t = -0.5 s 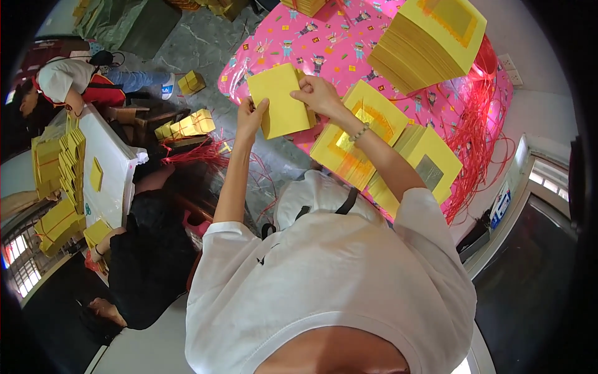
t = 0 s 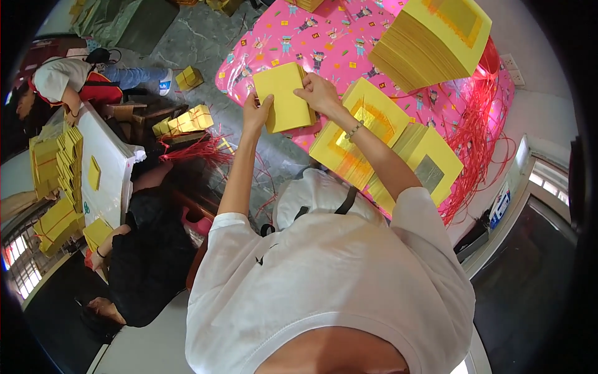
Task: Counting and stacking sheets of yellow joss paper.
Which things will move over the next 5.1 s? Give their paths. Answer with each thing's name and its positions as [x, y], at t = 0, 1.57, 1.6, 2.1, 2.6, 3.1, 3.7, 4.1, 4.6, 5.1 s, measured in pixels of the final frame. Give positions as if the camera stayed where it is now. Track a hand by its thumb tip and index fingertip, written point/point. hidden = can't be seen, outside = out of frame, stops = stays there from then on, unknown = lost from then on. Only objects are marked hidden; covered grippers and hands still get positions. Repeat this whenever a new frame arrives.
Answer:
yellow joss paper sheets with gold foil: [363, 127] [363, 127] [363, 127] [363, 127] [364, 128] [364, 125] [364, 125] [370, 125] [378, 118] [374, 126]
left hand: [272, 94]/[267, 93] [264, 96]/[251, 88] [267, 98]/[254, 88] [329, 171]/[338, 161] [326, 164]/[336, 154] [328, 161]/[336, 152] [329, 164]/[336, 152] [339, 164]/[356, 144] [347, 137]/[354, 122] [368, 143]/[368, 122]
right hand: [296, 92]/[306, 86] [347, 128]/[355, 124] [349, 135]/[357, 131] [347, 178]/[354, 167] [354, 167]/[360, 167] [357, 161]/[361, 161] [356, 160]/[364, 163] [359, 163]/[365, 161] [390, 150]/[417, 129] [371, 154]/[381, 122]

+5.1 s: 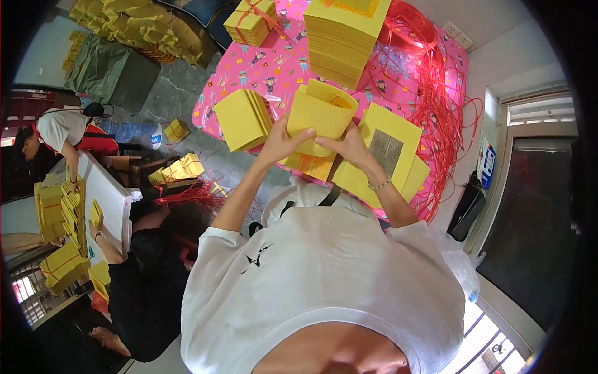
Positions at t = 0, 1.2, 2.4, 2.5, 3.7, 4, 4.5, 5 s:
yellow joss paper sheets with gold foil: [320, 120] [326, 116] [326, 112] [326, 112] [321, 131] [315, 138] [290, 145] [263, 146]
left hand: [313, 132]/[312, 117] [312, 110]/[314, 95] [316, 101]/[317, 94] [316, 101]/[317, 94] [305, 126]/[302, 106] [299, 133]/[296, 114] [276, 144]/[272, 127] [251, 144]/[247, 131]
right hand: [319, 141]/[323, 113] [332, 123]/[331, 109] unknown

